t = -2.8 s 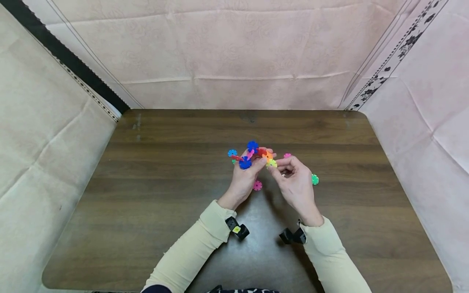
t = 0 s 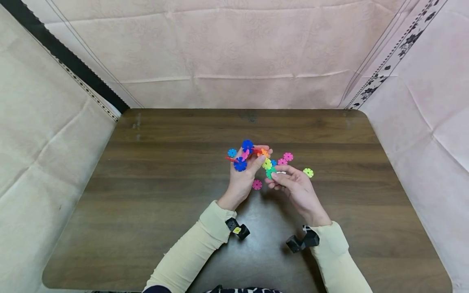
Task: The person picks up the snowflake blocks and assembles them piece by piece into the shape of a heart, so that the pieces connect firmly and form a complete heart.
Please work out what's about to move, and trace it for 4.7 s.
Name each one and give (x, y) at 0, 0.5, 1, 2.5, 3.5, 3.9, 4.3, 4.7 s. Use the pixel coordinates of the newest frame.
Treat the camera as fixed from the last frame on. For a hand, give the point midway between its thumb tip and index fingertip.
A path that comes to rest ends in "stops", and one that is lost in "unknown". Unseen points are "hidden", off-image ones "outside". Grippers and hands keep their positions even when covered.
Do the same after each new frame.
multicolored snowflake block chain: (254, 153) (253, 155) (256, 152) (259, 142) stops
green snowflake block: (270, 172) (269, 173) (271, 169) (271, 161) stops
dark brown snowflake block: hidden hidden hidden (306, 203) (271, 172) stops
right hand: (271, 171) (269, 172) (270, 170) (302, 206) (271, 176) stops

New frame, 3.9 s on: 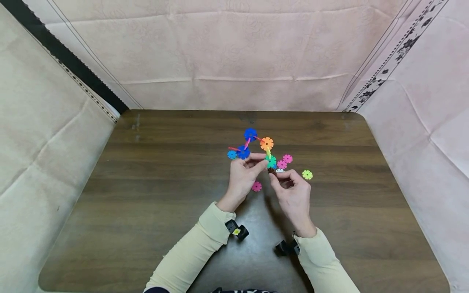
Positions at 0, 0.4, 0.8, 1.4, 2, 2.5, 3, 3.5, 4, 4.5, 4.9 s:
right hand: (271, 176) (271, 177) (270, 176) (271, 177) (270, 176) (271, 176) (269, 176) (270, 175) (268, 177) (272, 177) (283, 177)

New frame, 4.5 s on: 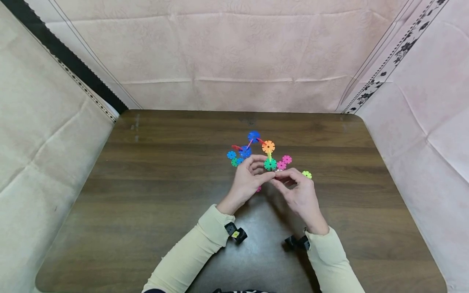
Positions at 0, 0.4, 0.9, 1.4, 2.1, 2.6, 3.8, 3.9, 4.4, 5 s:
multicolored snowflake block chain: (262, 146) (255, 145) (251, 146) (251, 146) (248, 146) stops
green snowflake block: (270, 164) (265, 162) (264, 161) (264, 161) (262, 160) stops
white snowflake block: (280, 172) (280, 172) (280, 172) (279, 174) (279, 176) (274, 171) (270, 174) stops
left hand: (270, 165) (264, 162) (263, 161) (263, 160) (265, 162) (262, 159) (260, 160) (260, 161) (262, 162) (264, 160)
right hand: (272, 178) (283, 177) (277, 179) (278, 175) (279, 175) (273, 172) (269, 175) stops

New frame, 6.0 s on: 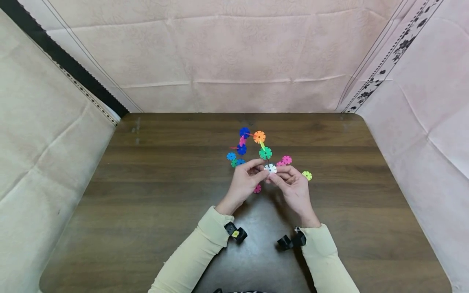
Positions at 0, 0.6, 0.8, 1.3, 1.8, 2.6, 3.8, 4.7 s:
multicolored snowflake block chain: (256, 141) (257, 140) (257, 140) (253, 140) (248, 141) (242, 143) (243, 144) (247, 143)
green snowflake block: (265, 153) (262, 154) (263, 153) (261, 153) (257, 152) (253, 152) (254, 153) (258, 153)
lime yellow snowflake block: (307, 176) (307, 176) (307, 176) (304, 176) (285, 172) (271, 174) stops
left hand: (266, 167) (260, 162) (261, 161) (261, 162) (259, 160) (257, 160) (258, 162) (261, 162)
right hand: (271, 172) (297, 168) (304, 171) (303, 175) (285, 175) (272, 179) stops

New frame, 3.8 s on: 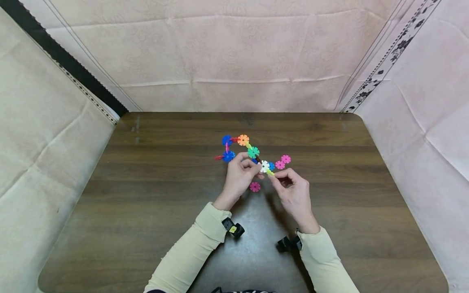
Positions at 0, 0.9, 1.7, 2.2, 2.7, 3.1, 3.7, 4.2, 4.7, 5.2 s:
multicolored snowflake block chain: (243, 143) (246, 142) (245, 147) (247, 143) (251, 144) (242, 154) (237, 163) (235, 166) stops
green snowflake block: (254, 152) (257, 152) (251, 156) (252, 156) (254, 159) (246, 168) (237, 178) (237, 184) stops
dark brown snowflake block: (259, 160) (262, 159) (257, 163) (257, 164) (257, 167) (250, 176) (240, 186) (239, 192) stops
white snowflake block: (265, 166) (267, 167) (264, 167) (262, 171) (261, 176) (254, 184) (243, 194) (242, 200) stops
lime yellow snowflake block: (270, 173) (269, 174) (271, 174) (265, 175) (264, 182) (259, 190) (248, 202) (245, 208) stops
pink snowflake block: (255, 187) (255, 187) (255, 187) (255, 187) (255, 187) (255, 187) (255, 187) (256, 186) (266, 173) (274, 162)
left hand: (258, 161) (260, 160) (262, 159) (263, 160) (262, 167) (250, 149) (241, 156) (241, 159) (242, 161) (251, 167)
right hand: (270, 177) (268, 176) (269, 177) (265, 178) (262, 182) (257, 189) (254, 187) (252, 187) (262, 175) (274, 160)

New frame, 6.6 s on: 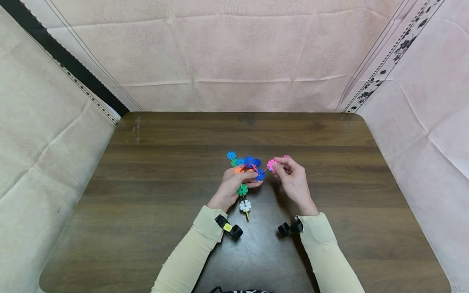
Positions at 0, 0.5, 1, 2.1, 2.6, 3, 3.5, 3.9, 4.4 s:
lime yellow snowflake block: (247, 216) (247, 213) (249, 212) (248, 209) (251, 207) (252, 207) (249, 211) (258, 213) (258, 216)
pink snowflake block: (272, 165) (272, 165) (272, 165) (264, 157) (263, 156) (259, 150) (262, 156) stops
light blue snowflake block: hidden hidden hidden (271, 168) (272, 167) (270, 160) stops
left hand: (256, 172) (256, 171) (256, 170) (248, 164) (246, 162) (241, 156) (244, 158) (244, 161) (248, 160)

